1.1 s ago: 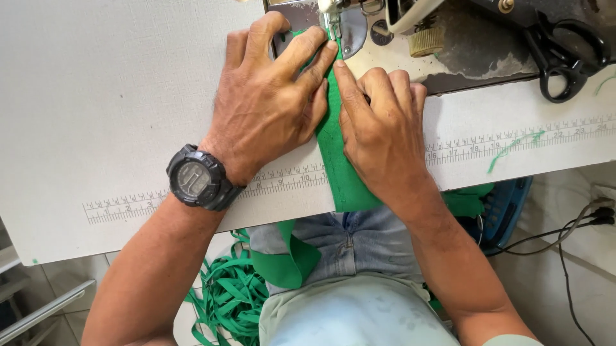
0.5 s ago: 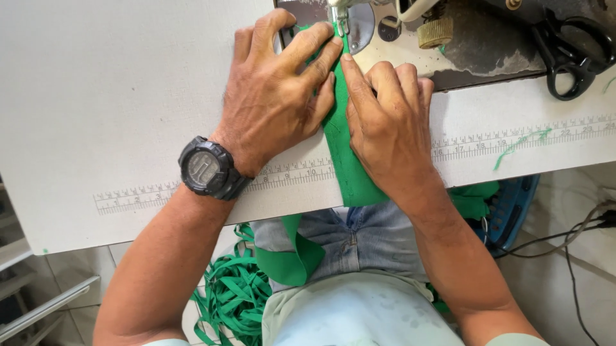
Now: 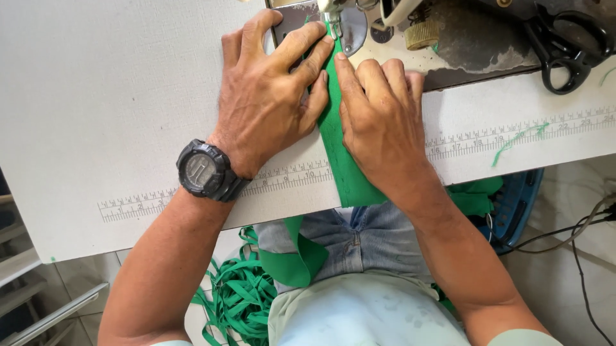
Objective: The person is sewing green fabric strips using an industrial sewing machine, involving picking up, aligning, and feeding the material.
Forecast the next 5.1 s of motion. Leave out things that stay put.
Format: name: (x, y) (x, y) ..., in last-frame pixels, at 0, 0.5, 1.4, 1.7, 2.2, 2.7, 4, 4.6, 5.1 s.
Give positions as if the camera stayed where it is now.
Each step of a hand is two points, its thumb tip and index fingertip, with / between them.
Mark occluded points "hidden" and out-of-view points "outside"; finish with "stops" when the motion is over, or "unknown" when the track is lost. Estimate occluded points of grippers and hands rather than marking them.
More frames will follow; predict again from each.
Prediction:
wide green fabric strip: (343, 163) (354, 168) (356, 198) (353, 192) (352, 179) (350, 163) (353, 181) (346, 163) (354, 184)
left hand: (326, 72)/(332, 39) (335, 120)/(335, 108) (345, 157)/(356, 121) (347, 157)/(355, 121) (350, 154)/(355, 119) (340, 122)/(349, 76) (351, 155)/(364, 123) (339, 116)/(358, 78) (348, 154)/(365, 120)
right hand: (346, 91)/(339, 56) (382, 241)/(394, 221) (375, 251)/(385, 233) (375, 246)/(377, 231) (372, 253)/(374, 230) (367, 224)/(370, 197) (374, 255)/(380, 227) (365, 227)/(370, 193) (377, 248)/(380, 216)

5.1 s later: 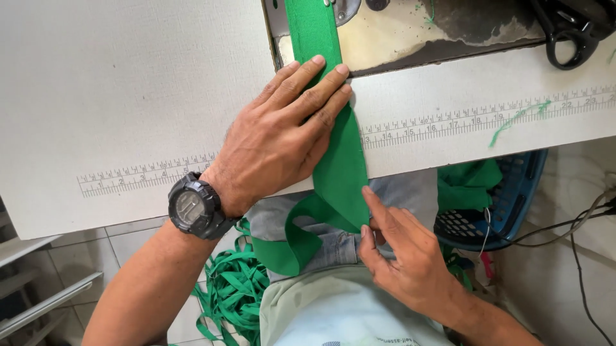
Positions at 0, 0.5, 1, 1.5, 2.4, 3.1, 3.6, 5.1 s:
wide green fabric strip: (341, 159) (337, 157) (332, 136) (325, 122) (354, 174) (341, 188) (336, 178) (333, 161)
left hand: (334, 125)/(353, 88) (334, 121)/(349, 89) (328, 92)/(343, 56) (315, 223)/(299, 219) (353, 266)/(361, 246) (331, 148)/(342, 117) (334, 146)/(343, 98) (330, 128)/(334, 76)
right hand: (365, 228)/(367, 192) (366, 228)/(361, 186) (362, 207)/(350, 158) (344, 198)/(370, 162) (389, 237)/(387, 231) (360, 259)/(371, 216) (354, 255)/(365, 218) (353, 241)/(362, 205)

